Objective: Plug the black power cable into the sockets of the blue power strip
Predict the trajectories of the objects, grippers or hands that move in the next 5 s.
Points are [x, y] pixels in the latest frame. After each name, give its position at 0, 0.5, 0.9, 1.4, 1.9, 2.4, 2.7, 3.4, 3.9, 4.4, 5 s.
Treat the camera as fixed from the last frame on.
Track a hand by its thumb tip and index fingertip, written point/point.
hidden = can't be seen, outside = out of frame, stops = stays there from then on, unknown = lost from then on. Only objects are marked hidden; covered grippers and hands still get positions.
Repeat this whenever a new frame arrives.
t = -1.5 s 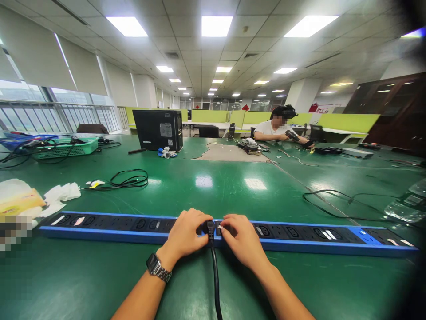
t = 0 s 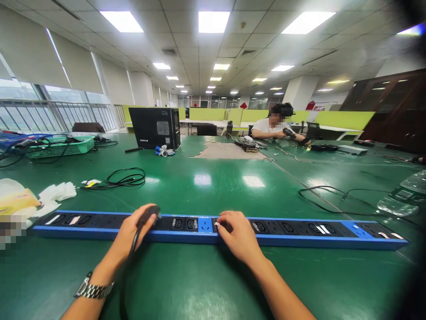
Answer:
black power cable with plug: [146, 217] [160, 224] [196, 218] [207, 226] [254, 216] [253, 223] [260, 223] [221, 220] [210, 225] [209, 227] [140, 216]
left hand: [156, 215]/[156, 208] [164, 228]/[165, 215] [198, 220]/[198, 210] [202, 235]/[209, 213] [206, 240]/[206, 217] [206, 241]/[206, 217] [206, 241]/[206, 217] [207, 242]/[206, 215] [202, 238]/[204, 214] [203, 233]/[211, 218] [150, 212]/[148, 204]
right hand: [220, 225]/[216, 225] [219, 225]/[216, 225] [219, 223]/[217, 217] [206, 236]/[203, 213] [245, 217]/[249, 208] [247, 225]/[247, 217] [250, 224]/[254, 217] [210, 218]/[213, 214] [204, 223]/[208, 222] [222, 224]/[216, 213] [217, 221]/[213, 219]

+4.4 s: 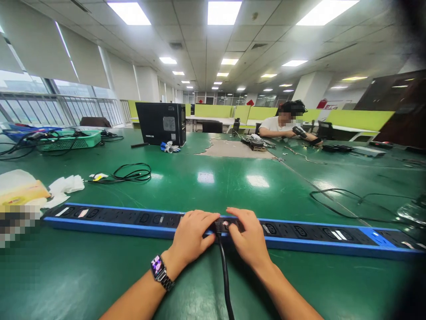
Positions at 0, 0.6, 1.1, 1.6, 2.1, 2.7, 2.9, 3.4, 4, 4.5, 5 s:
black power cable with plug: [218, 227] [147, 212] [167, 221] [213, 222] [270, 217] [263, 223] [258, 227] [267, 230] [264, 229] [222, 221] [214, 226]
left hand: [211, 232]/[220, 217] [158, 209]/[155, 200] [172, 224]/[173, 209] [209, 223]/[208, 213] [212, 216]/[213, 206] [219, 223]/[222, 219] [222, 226]/[225, 223] [221, 226]/[225, 224] [199, 208]/[201, 211] [198, 207]/[201, 210] [204, 228]/[215, 210]
right hand: [231, 224]/[224, 213] [226, 221]/[222, 219] [226, 221]/[222, 219] [211, 244]/[217, 206] [255, 209]/[249, 208] [251, 216]/[249, 219] [247, 219]/[243, 217] [254, 224]/[253, 215] [255, 223]/[254, 218] [209, 214]/[211, 213] [220, 234]/[226, 210]

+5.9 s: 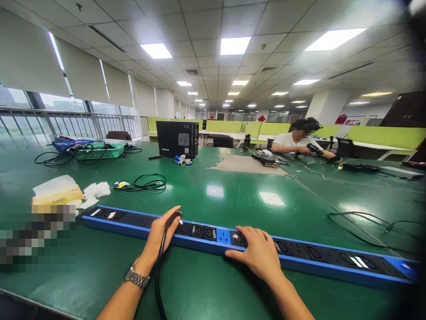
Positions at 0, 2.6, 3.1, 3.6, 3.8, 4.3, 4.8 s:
black power cable with plug: [171, 220] [182, 231] [181, 232] [186, 226] [217, 230] [222, 236] [222, 236]
left hand: [178, 217]/[180, 208] [187, 230]/[191, 218] [187, 230]/[191, 219] [195, 224]/[198, 213] [223, 230]/[224, 219] [227, 237]/[231, 227] [220, 243]/[221, 223]

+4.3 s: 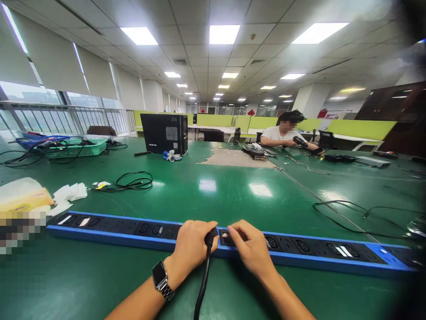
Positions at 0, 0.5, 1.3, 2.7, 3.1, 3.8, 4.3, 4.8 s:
black power cable with plug: [210, 237] [211, 237] [266, 235] [268, 248] [207, 230] [215, 238] [274, 233] [268, 239]
left hand: [216, 237]/[220, 226] [209, 244]/[210, 222] [216, 254]/[209, 225] [264, 241]/[274, 235] [215, 227]/[217, 215] [209, 247]/[210, 211] [216, 253]/[211, 217] [216, 254]/[212, 220]
right hand: [229, 227]/[232, 239] [217, 248]/[211, 226] [258, 232]/[258, 226] [256, 255]/[253, 232] [253, 257]/[253, 229] [214, 245]/[211, 227] [261, 230]/[260, 223] [257, 241]/[254, 230]

